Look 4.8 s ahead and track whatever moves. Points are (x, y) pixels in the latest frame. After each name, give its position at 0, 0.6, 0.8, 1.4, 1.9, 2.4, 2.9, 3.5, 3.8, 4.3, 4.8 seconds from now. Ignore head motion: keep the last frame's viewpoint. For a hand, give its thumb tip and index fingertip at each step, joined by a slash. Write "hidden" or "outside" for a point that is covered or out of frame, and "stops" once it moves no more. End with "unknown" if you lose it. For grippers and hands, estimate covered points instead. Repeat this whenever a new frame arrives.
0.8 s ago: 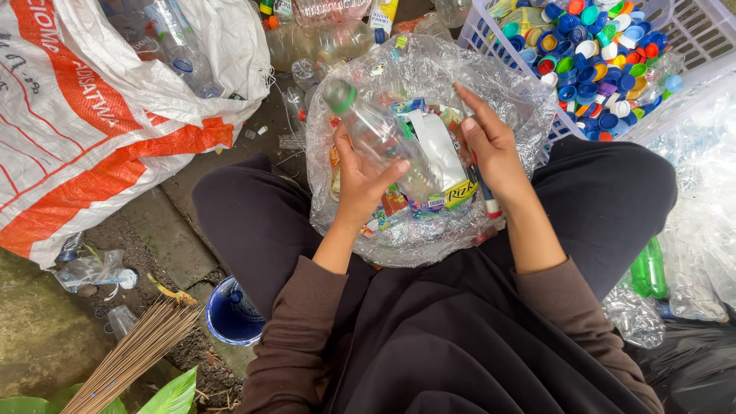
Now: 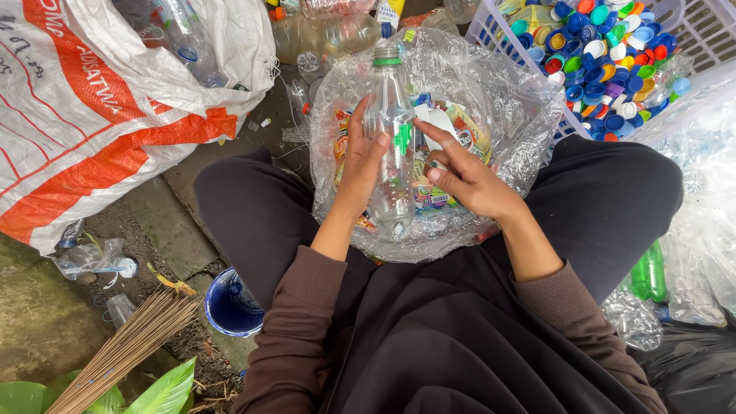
clear plastic bottle with green neck ring: (391, 140) (387, 137) (385, 139) (357, 126) (386, 134) (388, 142) (389, 142) (368, 139) (395, 152) (403, 141) (416, 132)
utility knife with red and white handle: (451, 184) (447, 179) (442, 179) (451, 198) (445, 186) hidden hidden (455, 184) (462, 193) (468, 182) (466, 188)
left hand: (387, 136)/(369, 96) (396, 143)/(362, 98) (385, 133)/(365, 98) (347, 113)/(324, 92) (390, 133)/(362, 97) (389, 138)/(366, 104) (386, 135)/(362, 103) (349, 132)/(364, 111) (369, 140)/(391, 130) (407, 146)/(402, 125) (387, 154)/(385, 134)
right hand: (430, 170)/(417, 123) (431, 162)/(414, 131) (424, 165)/(405, 138) (441, 186)/(412, 165) (425, 181)/(424, 149) (414, 180)/(409, 152) (427, 164)/(413, 136) (428, 181)/(426, 140) (428, 180)/(423, 141) (434, 163)/(431, 148) (429, 176)/(433, 164)

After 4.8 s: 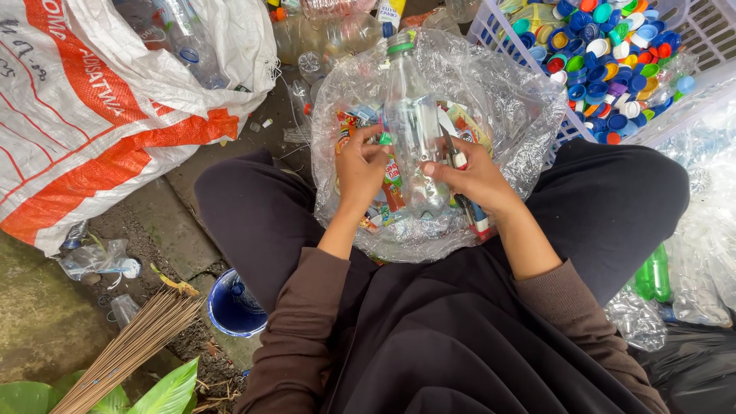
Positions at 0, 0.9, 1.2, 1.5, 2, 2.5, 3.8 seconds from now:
clear plastic bottle with green neck ring: (414, 129) (420, 104) (408, 107) (403, 118) (413, 130) (416, 121) (399, 125)
utility knife with red and white handle: (465, 184) (457, 173) (455, 172) (454, 178) (465, 155) (461, 131) (450, 167)
left hand: (385, 151)/(383, 131) (413, 159)/(403, 151) (411, 148)/(397, 124) (404, 135)/(388, 130) (422, 138)/(404, 109) (422, 136)/(401, 120) (392, 121)/(389, 116)
right hand: (427, 173)/(431, 161) (416, 163)/(428, 155) (417, 160)/(429, 162) (414, 164)/(426, 152) (427, 157)/(434, 144) (421, 122)/(435, 116) (411, 154)/(418, 156)

